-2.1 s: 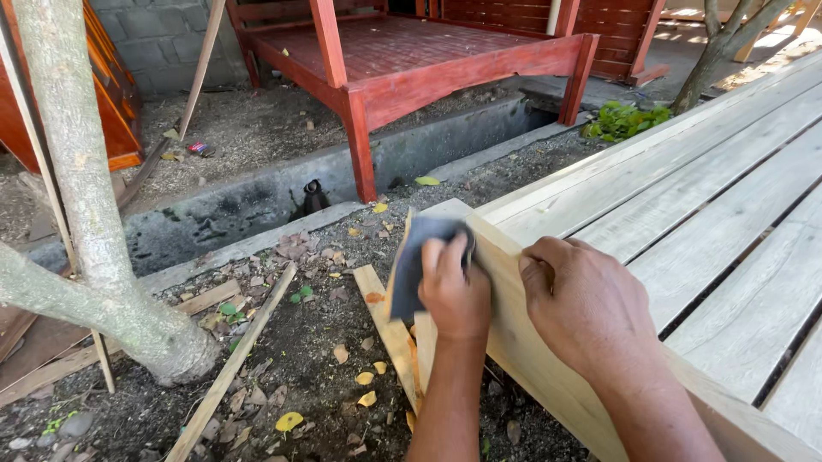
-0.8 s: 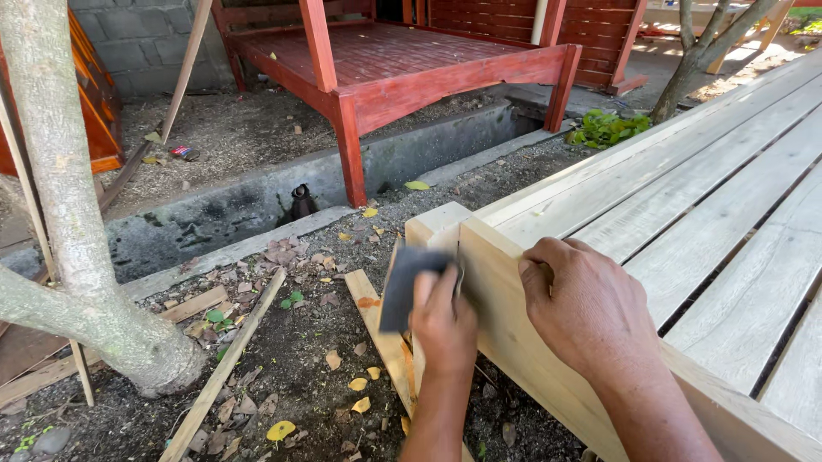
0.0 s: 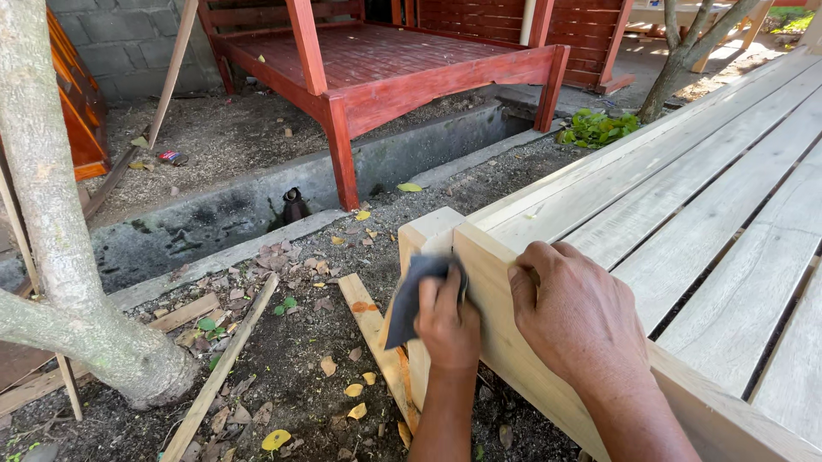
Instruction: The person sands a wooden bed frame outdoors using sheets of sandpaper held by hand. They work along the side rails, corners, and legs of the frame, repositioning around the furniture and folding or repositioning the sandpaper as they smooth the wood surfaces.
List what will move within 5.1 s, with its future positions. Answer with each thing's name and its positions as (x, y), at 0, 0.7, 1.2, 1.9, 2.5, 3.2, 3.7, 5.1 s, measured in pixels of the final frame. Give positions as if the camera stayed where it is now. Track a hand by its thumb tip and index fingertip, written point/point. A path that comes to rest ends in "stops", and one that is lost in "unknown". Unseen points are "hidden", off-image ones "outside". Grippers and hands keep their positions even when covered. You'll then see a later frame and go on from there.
dark gray sandpaper sheet: (419, 295) (416, 298) (419, 298) (398, 263) (403, 257) (405, 254) stops
left hand: (453, 295)/(454, 269) (448, 297)/(449, 274) (451, 298)/(455, 268) (437, 277)/(423, 267) (458, 270)/(447, 226) (447, 263)/(442, 212) (436, 287)/(448, 232) (436, 292)/(446, 233)

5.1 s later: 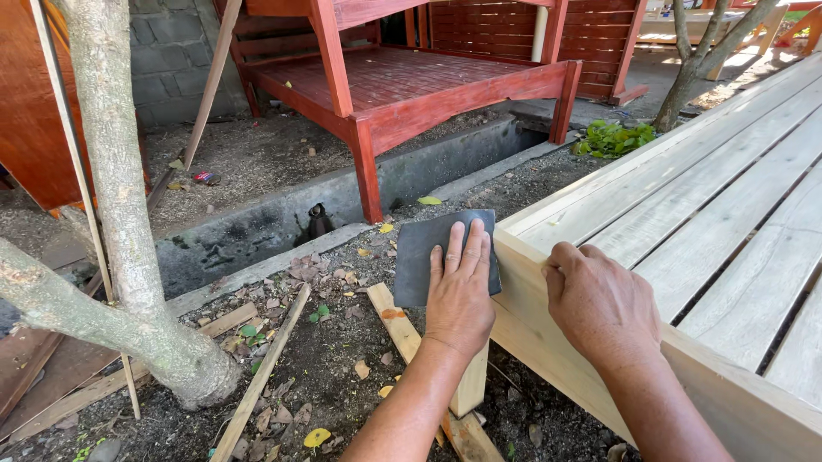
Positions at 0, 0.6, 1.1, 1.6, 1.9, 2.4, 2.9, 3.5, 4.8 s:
dark gray sandpaper sheet: (442, 257) (444, 259) (444, 259) (441, 260) (441, 264) (440, 249) (446, 229) (444, 254) (476, 354)
left hand: (469, 296)/(477, 241) (471, 291)/(480, 238) (467, 289)/(478, 232) (470, 274)/(477, 222) (472, 270)/(475, 225) (470, 255)/(463, 221) (454, 240)/(449, 219) (482, 244)/(479, 223) (484, 405)/(487, 379)
right hand: (552, 267)/(561, 269) (554, 266)/(561, 270) (554, 267)/(561, 268) (552, 267)/(559, 267) (554, 267)/(559, 268) (553, 265)/(560, 266) (555, 265)/(560, 266) (557, 266)/(561, 268) (561, 294)/(572, 271)

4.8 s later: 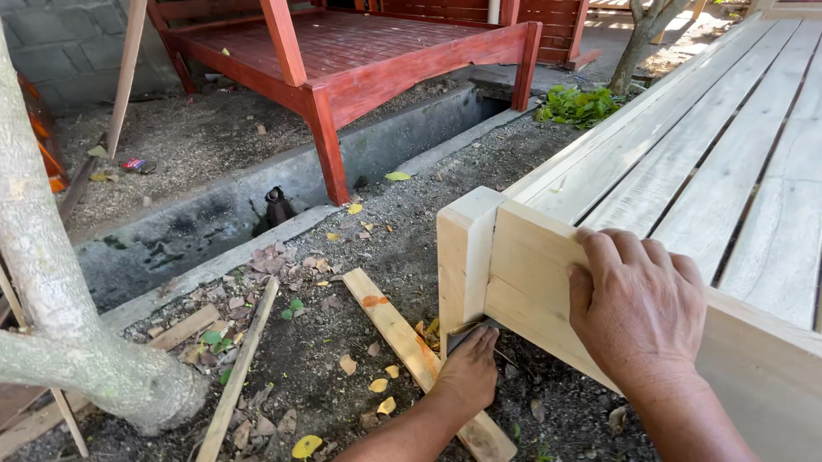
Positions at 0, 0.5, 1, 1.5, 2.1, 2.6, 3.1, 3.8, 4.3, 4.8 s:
dark gray sandpaper sheet: (467, 335) (475, 348) (486, 359) (483, 378) (474, 385) (468, 379) (477, 363) (488, 377) (483, 383) (462, 390)
left hand: (481, 387)/(481, 358) (488, 390)/(487, 363) (490, 405)/(490, 385) (475, 413)/(470, 396) (479, 418)/(484, 385) (489, 387)/(497, 357) (488, 395)/(492, 369) (483, 423)/(475, 400) (485, 422)/(481, 394) (447, 416)/(474, 391)
right hand: (575, 267)/(585, 240) (524, 368)/(505, 341) (552, 375)/(537, 335) (570, 364)/(556, 352) (566, 372)/(553, 354) (563, 373)/(547, 351) (565, 375)/(550, 352) (561, 373)/(545, 354) stops

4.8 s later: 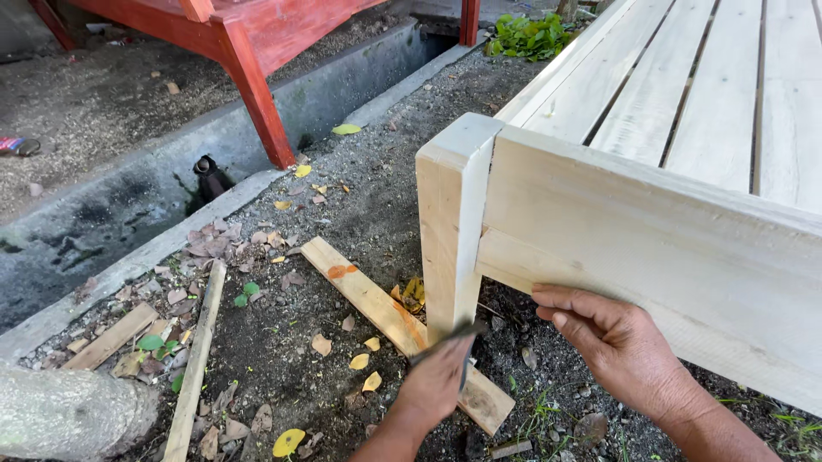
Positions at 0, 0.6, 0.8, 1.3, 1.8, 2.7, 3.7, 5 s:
dark gray sandpaper sheet: (448, 346) (443, 359) (472, 296) (479, 296) (486, 299) (479, 321) (444, 345) (479, 304)
left hand: (437, 376)/(461, 345) (442, 390)/(444, 376) (478, 332)/(484, 328) (495, 336)/(490, 329) (515, 341)/(506, 334) (493, 371)/(490, 366) (451, 372)/(460, 338) (492, 340)/(482, 337)

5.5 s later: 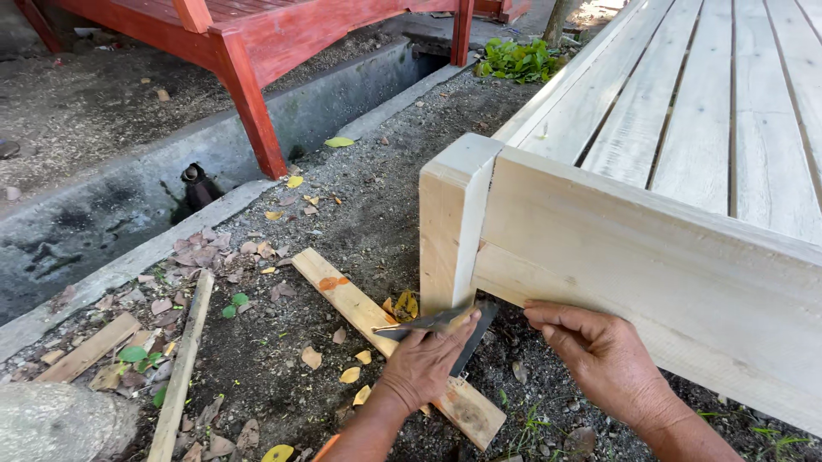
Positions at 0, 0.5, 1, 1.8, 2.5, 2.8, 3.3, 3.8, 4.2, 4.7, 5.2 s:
dark gray sandpaper sheet: (439, 330) (433, 354) (424, 390) (418, 373) (422, 377) (421, 376) (416, 375) (416, 372) (416, 372) (414, 375) (457, 354)
left hand: (447, 357)/(468, 326) (439, 373)/(468, 338) (451, 430)/(463, 406) (454, 398)/(461, 374) (460, 401)/(465, 376) (456, 396)/(460, 373) (453, 394)/(459, 369) (448, 390)/(457, 366) (447, 389)/(456, 368) (446, 392)/(456, 367) (441, 368)/(442, 364)
right hand: (543, 327)/(530, 314) (529, 365)/(523, 359) (480, 343)/(483, 313) (464, 324)/(459, 323) (462, 323)/(457, 318) (461, 326)/(457, 323) (471, 318)/(466, 315) (460, 323)/(454, 321) (463, 324)/(458, 322) (477, 333)/(475, 331) (497, 308)/(483, 320)

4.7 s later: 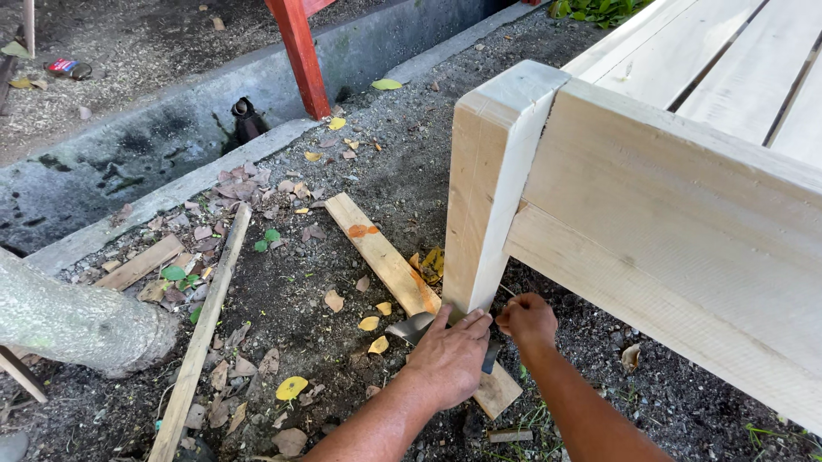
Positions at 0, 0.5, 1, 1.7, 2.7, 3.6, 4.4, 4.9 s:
dark gray sandpaper sheet: (434, 336) (482, 322) (450, 210) (587, 135) (618, 143) (707, 274) (654, 301) (673, 317)
left hand: (465, 358)/(480, 334) (463, 333)/(465, 329) (490, 201)/(441, 179) (682, 171)/(648, 101) (712, 172)/(709, 96) (809, 314)/(743, 234) (702, 298)/(598, 271) (709, 309)/(609, 273)
right hand: (508, 303)/(505, 301) (534, 281)/(516, 290) (557, 323)/(545, 335) outside outside outside outside outside

